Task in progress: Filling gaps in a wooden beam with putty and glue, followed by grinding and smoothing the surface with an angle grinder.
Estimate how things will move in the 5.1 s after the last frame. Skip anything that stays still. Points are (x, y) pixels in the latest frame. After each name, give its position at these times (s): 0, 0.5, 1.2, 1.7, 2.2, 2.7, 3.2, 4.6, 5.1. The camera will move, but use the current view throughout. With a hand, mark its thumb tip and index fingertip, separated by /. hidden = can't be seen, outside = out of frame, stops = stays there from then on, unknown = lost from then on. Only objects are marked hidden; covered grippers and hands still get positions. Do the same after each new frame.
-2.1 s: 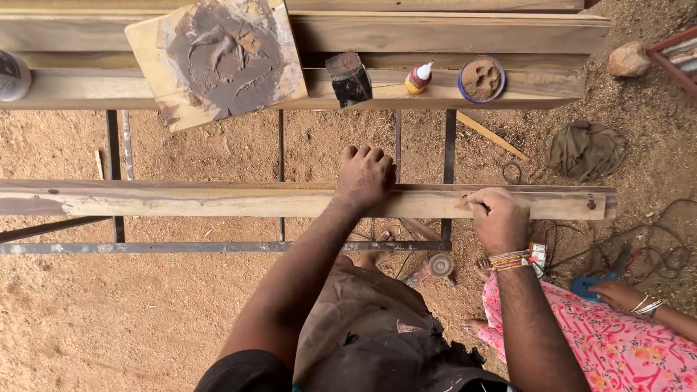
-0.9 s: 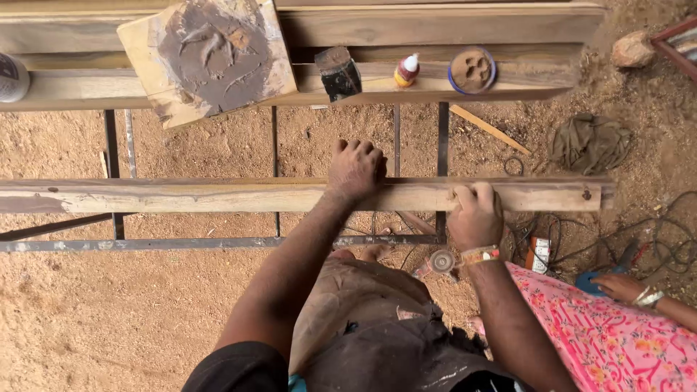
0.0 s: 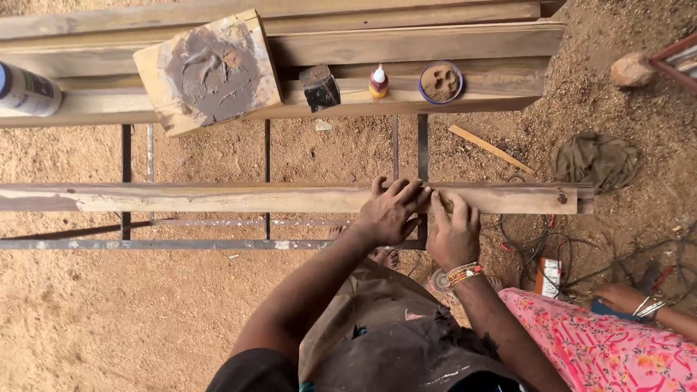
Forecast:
small glue bottle with white nozzle: (378, 83) (378, 83) (378, 83) (378, 83) (378, 83) (378, 83) (378, 83) (445, 215) (446, 216)
left hand: (420, 221)/(427, 187) (412, 223)/(421, 182) (412, 226)/(421, 184) (412, 225)/(424, 184) (414, 223)/(423, 181) (397, 217)/(407, 174) (358, 181)/(360, 151) (344, 193)/(344, 173) (345, 195)/(345, 173)
right hand: (440, 224)/(436, 195) (445, 229)/(447, 191) (433, 217)/(428, 199) (433, 231)/(444, 190) (434, 228)/(432, 193) (436, 228)/(456, 184) (386, 136)/(403, 116) (441, 224)/(453, 205) (443, 223)/(454, 206)

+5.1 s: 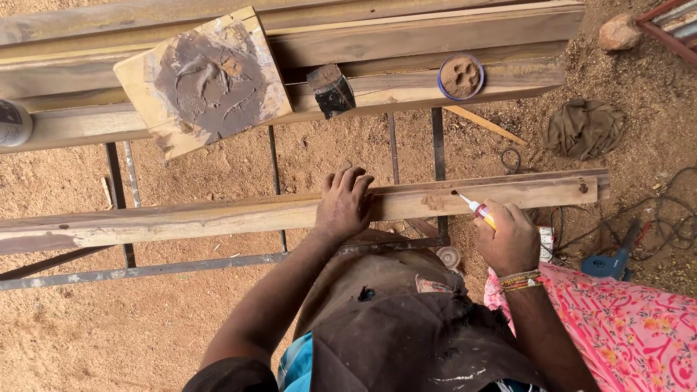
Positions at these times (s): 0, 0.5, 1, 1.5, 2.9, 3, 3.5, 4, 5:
small glue bottle with white nozzle: (482, 212) (483, 212) (486, 211) (420, 92) (399, 75) stops
right hand: (479, 219)/(489, 200) (478, 220)/(488, 200) (481, 217)/(493, 200) (409, 98)/(421, 87) (415, 225)/(424, 193) (409, 217)/(419, 187) (412, 211)/(435, 179) (427, 231)/(441, 199) (430, 221)/(462, 195)

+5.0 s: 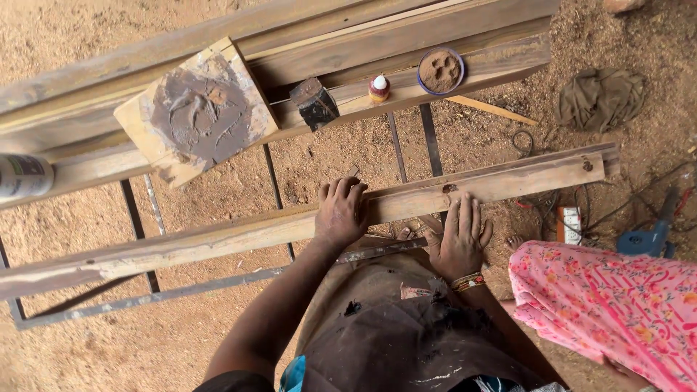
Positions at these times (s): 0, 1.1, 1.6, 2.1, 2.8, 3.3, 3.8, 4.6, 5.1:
red angle grinder with orange disc: (447, 265) (447, 265) (476, 205) (486, 210) (643, 281) (552, 33) outside outside outside
right hand: (426, 229)/(457, 200) (443, 237)/(446, 242) (415, 233)/(410, 239) unknown

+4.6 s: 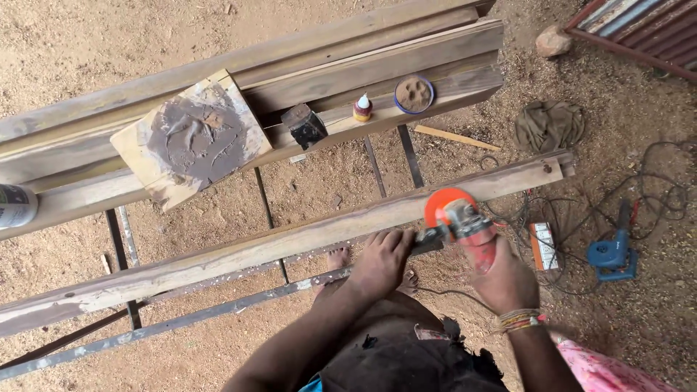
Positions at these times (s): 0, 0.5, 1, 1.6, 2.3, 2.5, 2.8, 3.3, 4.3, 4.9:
red angle grinder with orange disc: (472, 230) (474, 222) (565, 203) (571, 193) (570, 189) (547, 207) (568, 198) (572, 232) (649, 284) (610, 294)
long wooden beam: (286, 241) (286, 241) (286, 241) (286, 241) (286, 241) (286, 241) (286, 241) (286, 241) (309, 232) (317, 282)
left hand: (402, 255)/(409, 230) (410, 246)/(417, 222) (496, 202)/(510, 185) (497, 203)/(511, 182) (494, 203)/(510, 187) (481, 222)/(491, 202) (494, 212)/(503, 190) (498, 241)/(501, 208) (392, 245)/(385, 213) (390, 257)/(378, 225)
right hand: (472, 275)/(494, 245) (481, 264)/(501, 230) (556, 244)/(583, 222) (566, 233)/(587, 210) (561, 225)/(583, 206) (549, 240)/(571, 212) (563, 235)/(582, 213) (569, 267)/(589, 252) (624, 320)/(641, 308) (588, 330)/(616, 308)

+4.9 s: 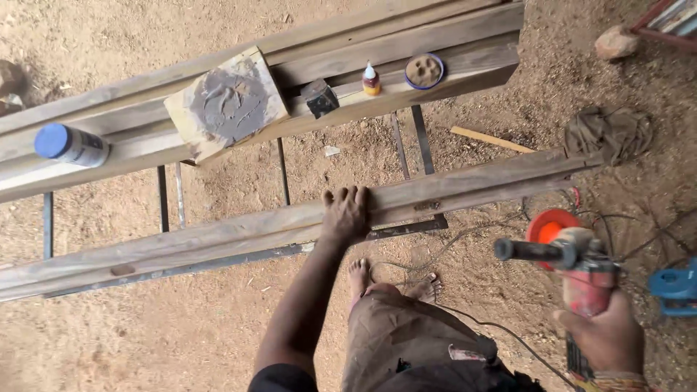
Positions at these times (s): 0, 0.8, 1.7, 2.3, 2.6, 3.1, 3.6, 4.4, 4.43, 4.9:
red angle grinder with orange disc: (586, 278) (450, 247) (422, 244) (412, 241) (460, 237) (424, 242) (414, 245) (401, 241) (411, 239) (455, 232)
left hand: (368, 217)/(361, 185) (403, 263)/(402, 239) (382, 268)/(379, 245) (375, 268)/(371, 247) (413, 258)/(411, 236) (382, 270)/(378, 251) (375, 278)/(371, 254) (366, 273)/(360, 250) (372, 271)/(366, 249) (409, 257)/(406, 235)
right hand: (556, 310)/(592, 292) (454, 286)/(473, 255) (440, 284)/(452, 250) (432, 279)/(444, 248) (469, 281)/(486, 251) (439, 282)/(452, 252) (433, 284)/(444, 257) (425, 273)/(433, 248) (432, 273)/(440, 249) (466, 270)/(480, 249)

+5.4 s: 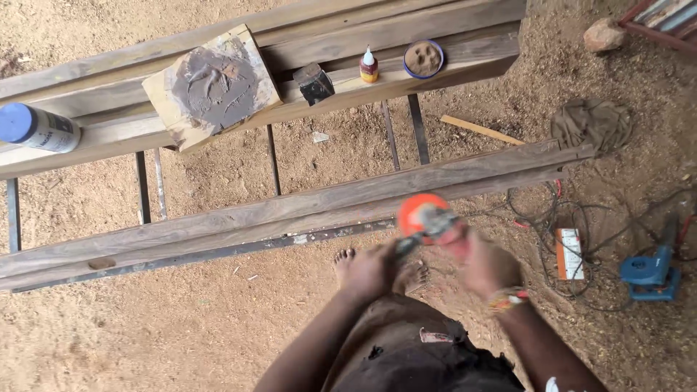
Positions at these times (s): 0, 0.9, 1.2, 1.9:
red angle grinder with orange disc: (444, 229) (496, 222) (471, 223) (381, 245)
left hand: (404, 264)/(397, 238) (449, 242)/(443, 227) (428, 252)/(424, 233) (351, 292)/(337, 270)
right hand: (459, 259)/(466, 240) (500, 266)/(520, 239) (485, 263)/(496, 239) (410, 279)/(412, 248)

